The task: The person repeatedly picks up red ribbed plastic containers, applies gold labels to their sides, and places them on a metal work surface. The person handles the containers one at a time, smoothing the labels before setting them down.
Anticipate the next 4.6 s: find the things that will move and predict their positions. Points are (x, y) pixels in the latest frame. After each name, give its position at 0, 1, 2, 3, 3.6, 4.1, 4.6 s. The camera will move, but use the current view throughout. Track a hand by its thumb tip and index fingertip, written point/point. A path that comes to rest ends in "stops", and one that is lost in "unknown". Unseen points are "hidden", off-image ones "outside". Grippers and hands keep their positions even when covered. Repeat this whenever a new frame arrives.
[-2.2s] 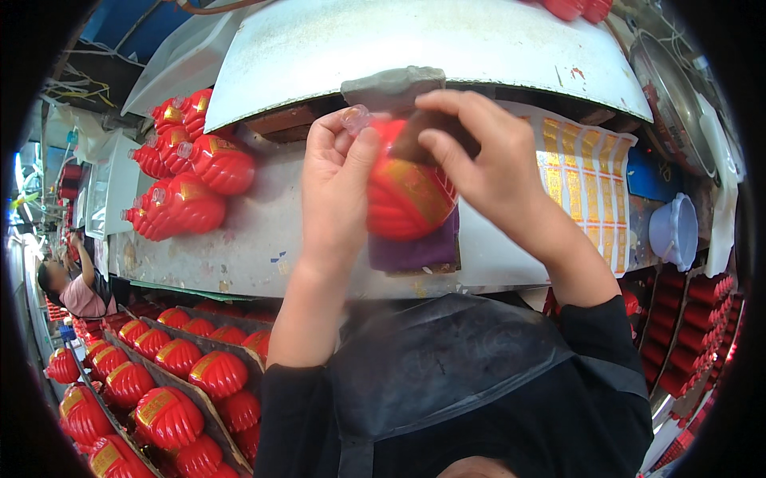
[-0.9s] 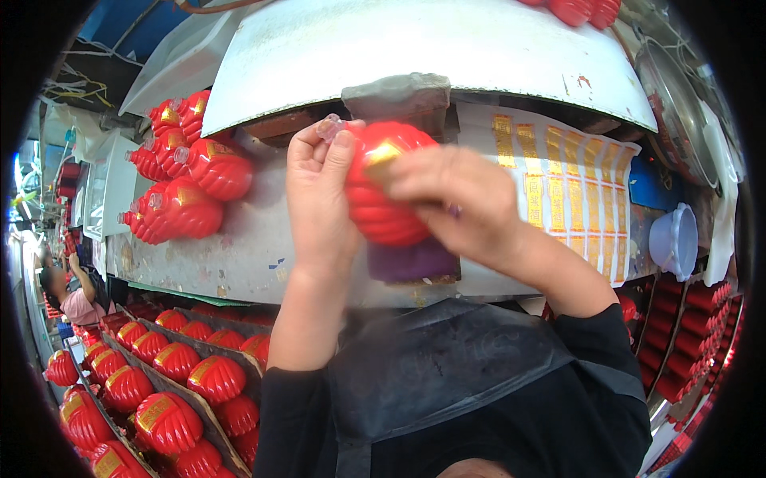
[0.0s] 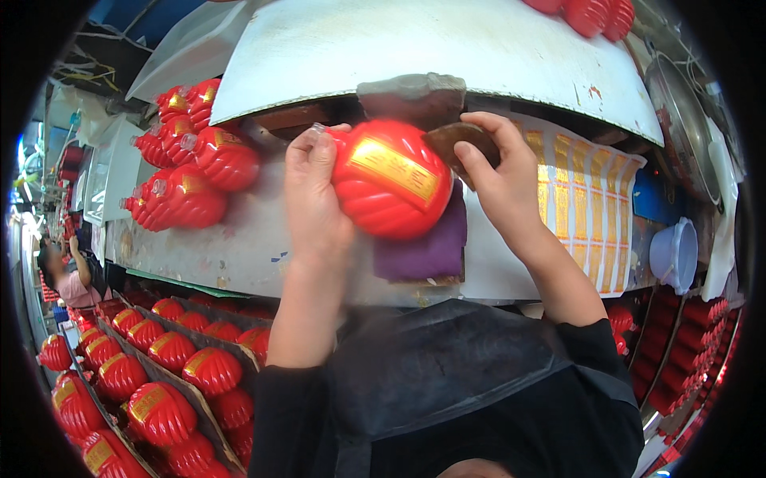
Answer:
red ribbed plastic bottle: (390, 178) (192, 253) (169, 251) (167, 257) stops
red ribbed plastic bottle: (586, 14) (586, 14) outside (702, 139) (699, 139) (713, 125) (526, 252)
flat brown scraper: (461, 146) (563, 154) hidden (690, 159) (687, 162) (714, 169) (560, 226)
gold label strip: (541, 201) (541, 201) (541, 201) (541, 201) (541, 201) (541, 201) (521, 214)
left hand: (318, 135)/(322, 129) (155, 248)/(153, 248) (140, 241)/(134, 233) (257, 176)/(258, 159) (357, 161)/(364, 137) (446, 166)/(455, 134) (487, 251)/(502, 192)
right hand: (456, 152)/(460, 125) (565, 120)/(550, 114) outside (708, 139)/(712, 142) (696, 144)/(694, 143) unknown

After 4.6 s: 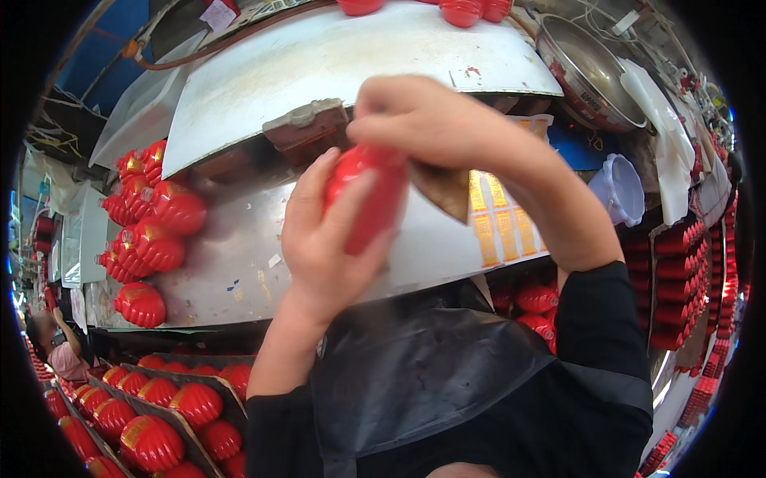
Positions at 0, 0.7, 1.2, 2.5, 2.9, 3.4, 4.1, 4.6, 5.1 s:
red ribbed plastic bottle: (365, 197) (329, 187) (329, 186) (331, 185) (315, 182) (319, 185) stops
flat brown scraper: (443, 189) hidden hidden hidden hidden (383, 223) (395, 246) (399, 244) (404, 241)
gold label strip: (436, 202) (416, 222) (431, 254) (301, 171) (288, 173) (303, 175) (304, 182) stops
left hand: (387, 230)/(371, 173) (315, 184)/(297, 156) (321, 188)/(293, 156) (316, 149)/(306, 134) (307, 185)/(297, 154) (331, 196)/(314, 147) (323, 209)/(291, 161) (323, 206)/(293, 160) (301, 200)/(286, 159)
right hand: (362, 129)/(368, 125) (450, 274)/(432, 254) (460, 287)/(444, 277) (360, 223)/(334, 203) (355, 218)/(339, 192) (346, 172)/(337, 136) (353, 199)/(352, 138) unknown

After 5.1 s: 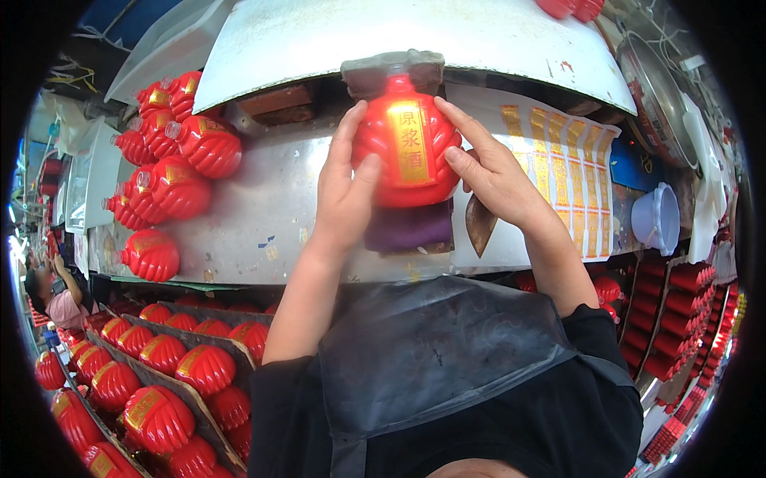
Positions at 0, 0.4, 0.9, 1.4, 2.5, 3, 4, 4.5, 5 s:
red ribbed plastic bottle: (407, 143) (408, 143) (409, 145) (411, 145) (410, 147) (411, 142) (410, 148) (411, 161) (415, 175)
flat brown scraper: (480, 223) (472, 228) (475, 223) (475, 206) hidden (428, 209) (399, 216) (444, 90) (420, 117)
gold label strip: (409, 142) (408, 142) (408, 141) (411, 143) (411, 144) (411, 140) (413, 147) (416, 165) (421, 196)
left hand: (376, 157)/(360, 107) (396, 170)/(366, 110) (403, 172)/(372, 107) (410, 165)/(398, 102) (386, 158)/(365, 110) (394, 169)/(361, 116) (361, 127)/(371, 101) (395, 146)/(377, 86) (424, 156)/(400, 82)
right hand: (446, 150)/(440, 100) (431, 167)/(440, 103) (435, 162)/(447, 100) (432, 151)/(423, 99) (428, 243)/(416, 240) (450, 212)/(443, 206) (425, 221)/(409, 216) (438, 94)/(431, 60) (425, 114)/(413, 82)

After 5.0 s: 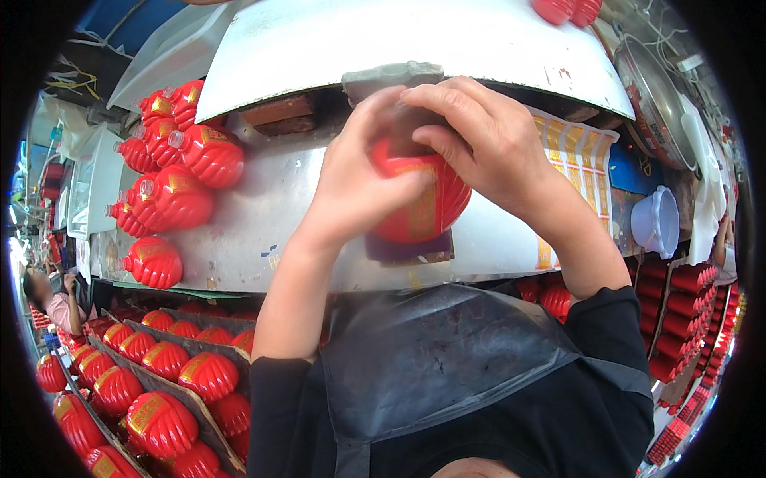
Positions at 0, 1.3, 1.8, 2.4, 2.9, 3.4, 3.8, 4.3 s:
red ribbed plastic bottle: (415, 185) (402, 177) (393, 165) (404, 175) (396, 166) (388, 168) (375, 168) (389, 167)
flat brown scraper: (419, 129) hidden (414, 208) (444, 121) (373, 202) (435, 111) (419, 168) (421, 109)
gold label strip: (421, 206) (415, 193) (394, 158) (415, 182) (403, 156) (401, 162) (374, 149) (397, 158)
left hand: (423, 167)/(399, 93) (364, 105)/(382, 87) (346, 95)/(356, 91) (371, 110)/(376, 95) (354, 111)/(357, 96) (327, 114)/(330, 104) (303, 123)/(312, 114) (329, 123)/(330, 110)
right hand: (424, 126)/(412, 95) (418, 150)/(403, 135) (431, 225)/(426, 220) (433, 129)/(429, 97) (408, 216)/(389, 208) (437, 112)/(431, 90) (411, 177)/(400, 156) (404, 118)/(394, 92)

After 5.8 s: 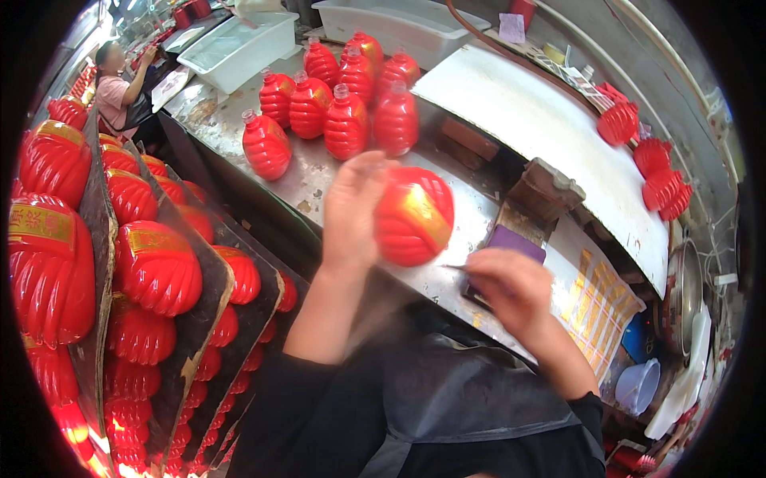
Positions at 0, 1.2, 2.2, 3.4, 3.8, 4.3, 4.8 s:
red ribbed plastic bottle: (412, 215) (306, 161) stops
red ribbed plastic bottle: (618, 123) (613, 127) (686, 302) (589, 265) (538, 234) (517, 229) (531, 228)
flat brown scraper: (469, 272) hidden hidden (622, 315) (579, 328) hidden hidden
left hand: (379, 171)/(380, 156) (334, 129)/(334, 115) (506, 216)/(513, 211) (547, 307)/(590, 287) (543, 240)/(542, 189) (526, 192)/(528, 186) (540, 324)/(560, 312)
right hand: (476, 281)/(470, 271) (627, 106)/(635, 108) (697, 315)/(690, 319) (624, 258)/(625, 269) (586, 282)/(583, 281) (524, 356)/(536, 340) (556, 330)/(557, 314)

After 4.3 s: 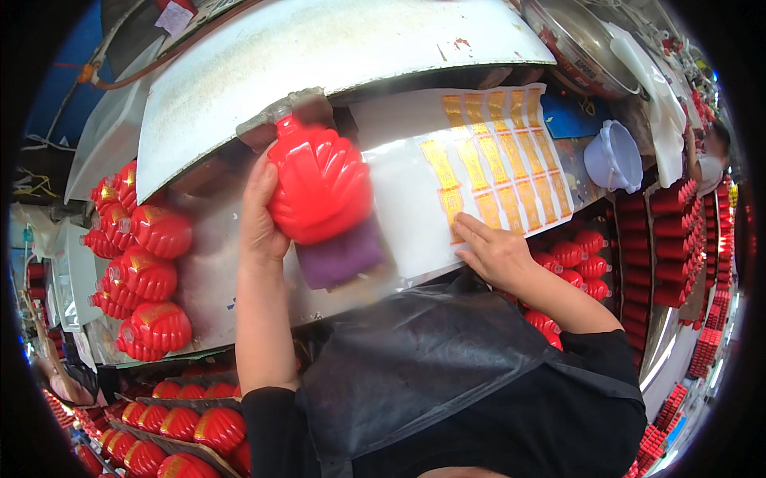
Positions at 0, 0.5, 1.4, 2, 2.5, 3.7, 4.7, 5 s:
flat brown scraper: hidden hidden hidden hidden (479, 181) (374, 222) (397, 247) (401, 242)
gold label strip: (452, 210) (452, 210) (452, 210) (447, 235) (387, 167) (281, 182) (295, 192) (295, 191)
left hand: (271, 165)/(282, 141) (423, 250)/(430, 221) (438, 270)/(435, 240) (311, 207)/(291, 180) (318, 187)/(268, 156) (327, 190)/(298, 140) (316, 210)/(278, 162) (300, 208)/(274, 161)
right hand: (460, 256)/(456, 232) (468, 202)/(454, 186) (464, 214)/(442, 191) (459, 271)/(458, 257) (403, 138)/(401, 150) (331, 174)/(311, 137) (335, 204)/(335, 127) (339, 199)/(338, 129)

